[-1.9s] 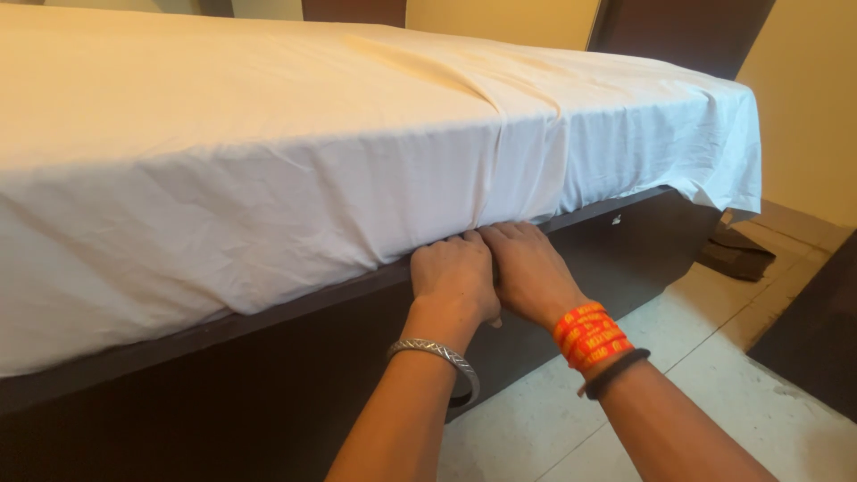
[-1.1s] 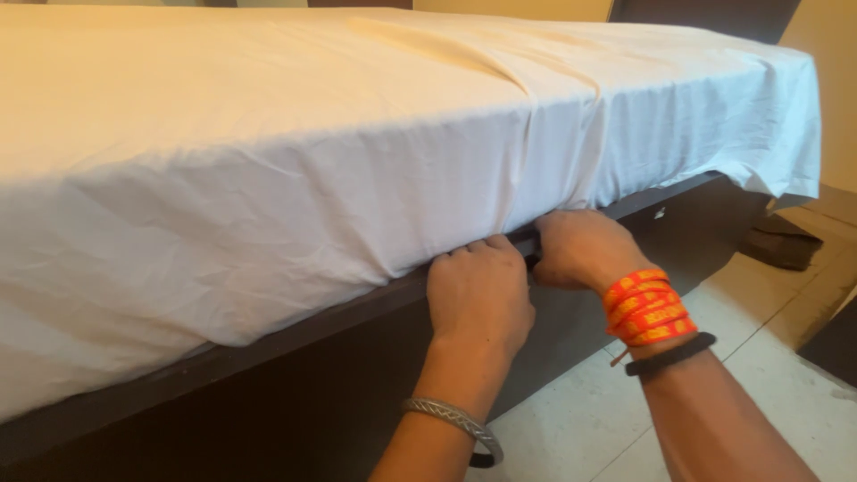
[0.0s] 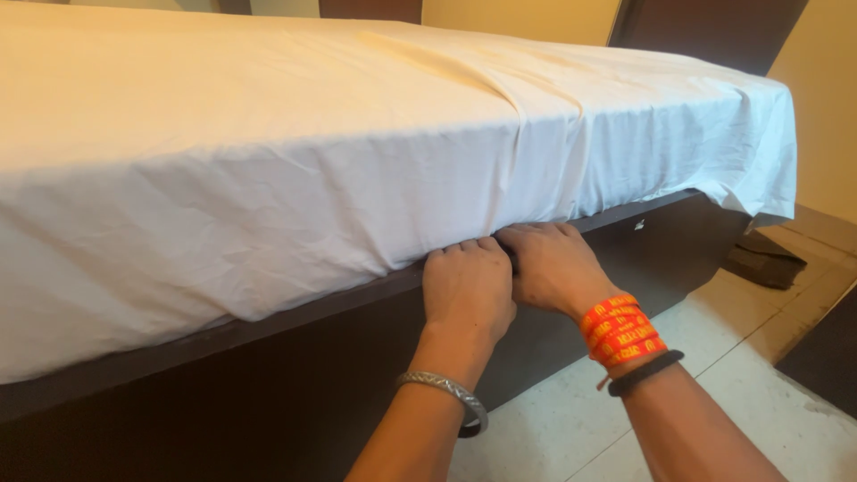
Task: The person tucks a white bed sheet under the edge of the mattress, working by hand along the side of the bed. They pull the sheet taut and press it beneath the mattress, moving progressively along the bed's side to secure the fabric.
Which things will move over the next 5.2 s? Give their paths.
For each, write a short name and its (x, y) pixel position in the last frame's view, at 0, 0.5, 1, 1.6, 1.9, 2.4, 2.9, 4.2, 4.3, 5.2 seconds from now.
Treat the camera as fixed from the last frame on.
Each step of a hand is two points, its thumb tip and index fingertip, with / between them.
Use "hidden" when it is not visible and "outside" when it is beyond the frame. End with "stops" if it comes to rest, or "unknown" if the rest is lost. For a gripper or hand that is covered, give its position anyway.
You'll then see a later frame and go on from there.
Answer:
white bed sheet: (418, 133) (424, 130) (402, 136) (394, 142) (406, 143) (406, 139) (417, 133) (375, 135) (376, 129) (452, 133)
left hand: (495, 290)/(482, 258) (497, 306)/(493, 262) (503, 296)/(481, 274) (501, 302)/(484, 280) (506, 319)/(488, 285) (518, 326)/(492, 261) (525, 307)/(515, 247) (479, 288)/(468, 251) (482, 268)/(466, 244) (601, 209)/(514, 182)
right hand: (507, 277)/(499, 251) (503, 264)/(506, 254) (538, 272)/(547, 224) (535, 258)/(537, 235) (578, 245)/(575, 213) (571, 256)/(570, 227) (570, 252)/(568, 232) (498, 260)/(490, 239) (503, 260)/(494, 239) (553, 219)/(515, 210)

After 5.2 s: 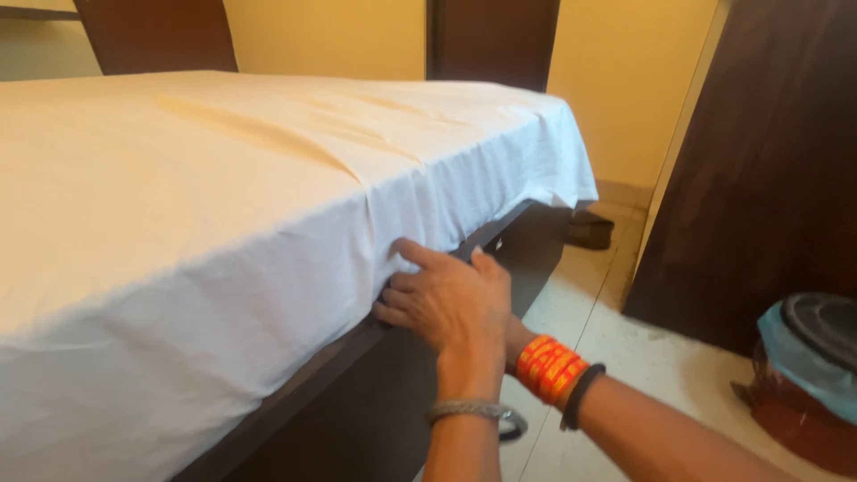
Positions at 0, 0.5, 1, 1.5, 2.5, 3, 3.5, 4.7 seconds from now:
white bed sheet: (308, 205) (318, 196) (309, 177) (337, 172) (298, 184) (316, 182) (328, 177) (355, 164)
left hand: (480, 257)/(391, 246) (480, 225)/(420, 238) (490, 223)/(463, 235) (496, 267)/(474, 253) (491, 283)/(461, 272) (490, 296)/(456, 262) (489, 285)/(463, 271) (511, 264)/(482, 220)
right hand: (438, 276)/(397, 271) (439, 309)/(432, 277) (479, 240)/(468, 225) (506, 195)/(523, 168) (523, 187)/(532, 195) (478, 199)/(491, 202) (494, 199)/(502, 204) (490, 217)/(497, 226)

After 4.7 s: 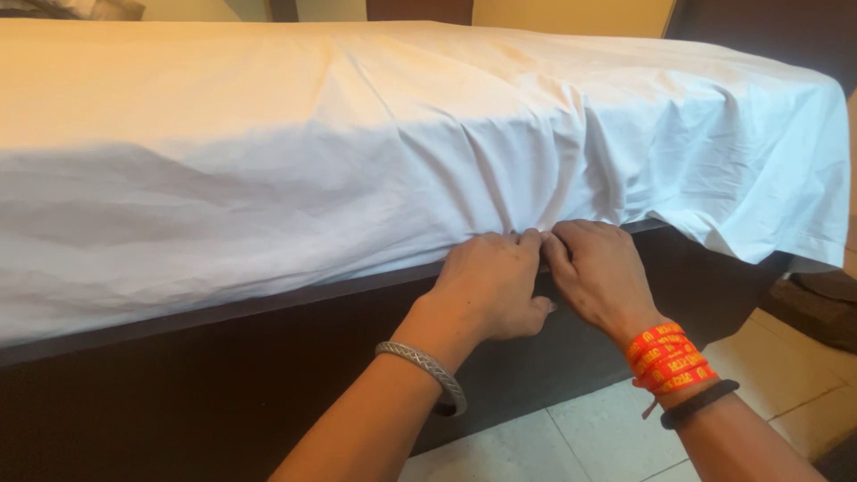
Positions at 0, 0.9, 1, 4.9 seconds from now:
white bed sheet: (375, 134) (391, 134) (390, 132) (461, 146)
left hand: (546, 311)/(534, 240) (565, 289)/(541, 245) (569, 286)/(538, 252) unknown
right hand: (547, 238)/(560, 254) (586, 225)/(610, 211) (595, 223)/(612, 227) (600, 240)/(612, 255)

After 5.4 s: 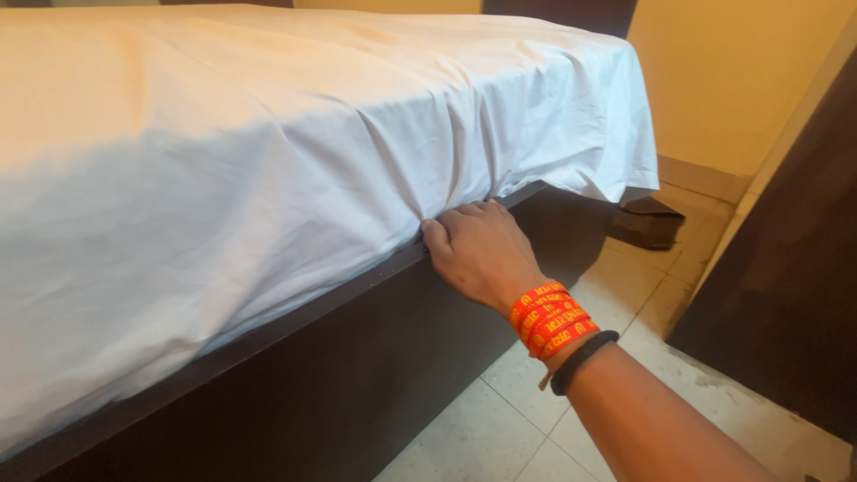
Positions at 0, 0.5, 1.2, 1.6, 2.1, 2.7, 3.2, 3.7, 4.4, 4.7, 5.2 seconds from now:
white bed sheet: (281, 137) (268, 123) (270, 126) (230, 141) (213, 137) (280, 133) (217, 134) (202, 136) (240, 138) (281, 128) (337, 121)
left hand: outside/(542, 474) (463, 308)/(444, 247) (431, 282)/(425, 251) (434, 277)/(426, 264) (452, 301)/(449, 228) (493, 286)/(474, 195) (472, 276)/(480, 192) (471, 270)/(458, 233) (472, 259)/(467, 233) (480, 263)/(472, 213) (503, 224)/(497, 203)
right hand: (431, 224)/(448, 242) (442, 232)/(439, 224) (445, 246)/(438, 240) (446, 251)/(445, 236) (462, 234)/(476, 206) (471, 220)/(475, 210) (474, 225)/(476, 216) (477, 208)/(483, 223) (487, 212)/(485, 224) (493, 206)/(490, 212) (529, 176)/(525, 177)

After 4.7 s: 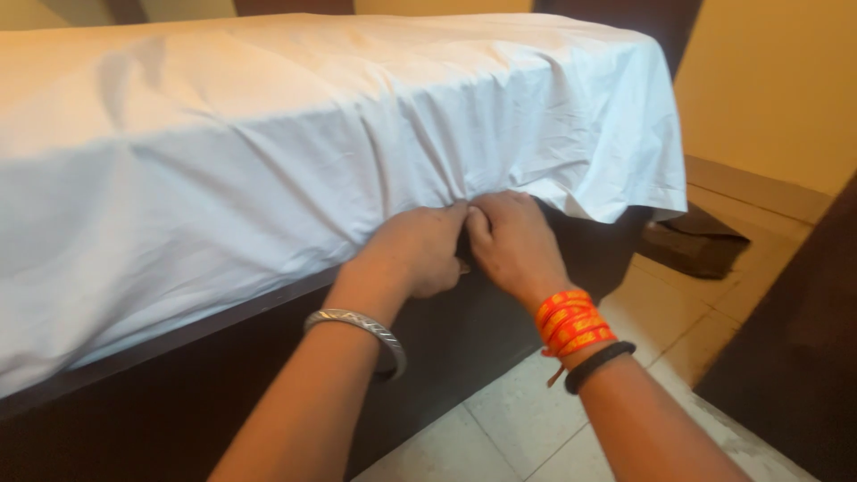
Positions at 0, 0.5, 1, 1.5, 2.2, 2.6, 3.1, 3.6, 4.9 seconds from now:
white bed sheet: (274, 134) (333, 127) (316, 126) (296, 136) (303, 130) (303, 130) (304, 130) (305, 128) (320, 122)
left hand: (459, 265)/(458, 216) (494, 228)/(495, 207) (503, 203)/(498, 206) (513, 243)/(496, 230) (501, 248)/(500, 230) (507, 247)/(498, 225) (505, 248)/(498, 221) (508, 243)/(495, 212) (522, 232)/(524, 200)
right hand: (474, 210)/(475, 216) (517, 181)/(517, 183) (500, 174)/(502, 197) (481, 164)/(507, 221) (517, 195)/(527, 202) (520, 199)/(524, 204) (523, 198)/(529, 201) (517, 183)/(529, 204) (542, 199)/(542, 197)

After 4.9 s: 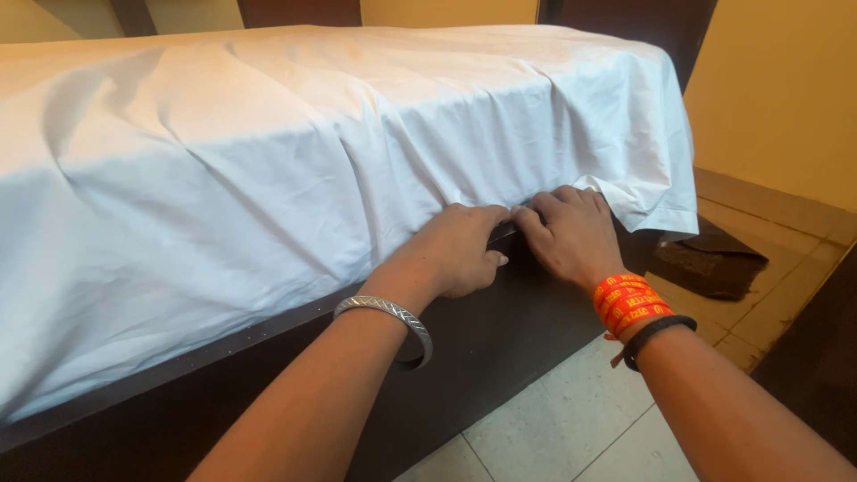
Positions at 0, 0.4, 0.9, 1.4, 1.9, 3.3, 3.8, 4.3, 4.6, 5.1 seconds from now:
white bed sheet: (281, 150) (302, 156) (318, 151) (347, 140) (370, 144) (377, 133) (375, 149) (374, 145) (374, 141) (360, 137)
left hand: (500, 258)/(503, 222) (505, 253)/(502, 225) (519, 244)/(526, 207) (571, 230)/(547, 174) (569, 218)/(561, 207) (586, 231)/(562, 203) (579, 237)/(545, 215) (561, 215)/(554, 211) (561, 213)/(557, 209) (590, 232)/(552, 214)
right hand: (524, 220)/(525, 217) (523, 214)/(529, 212) (554, 192)/(559, 191) (572, 186)/(570, 186) (584, 169)/(579, 162) (583, 161)/(591, 175) (571, 188)/(574, 193) (575, 179)/(572, 182) (576, 174)/(580, 183) (562, 181)/(559, 190)

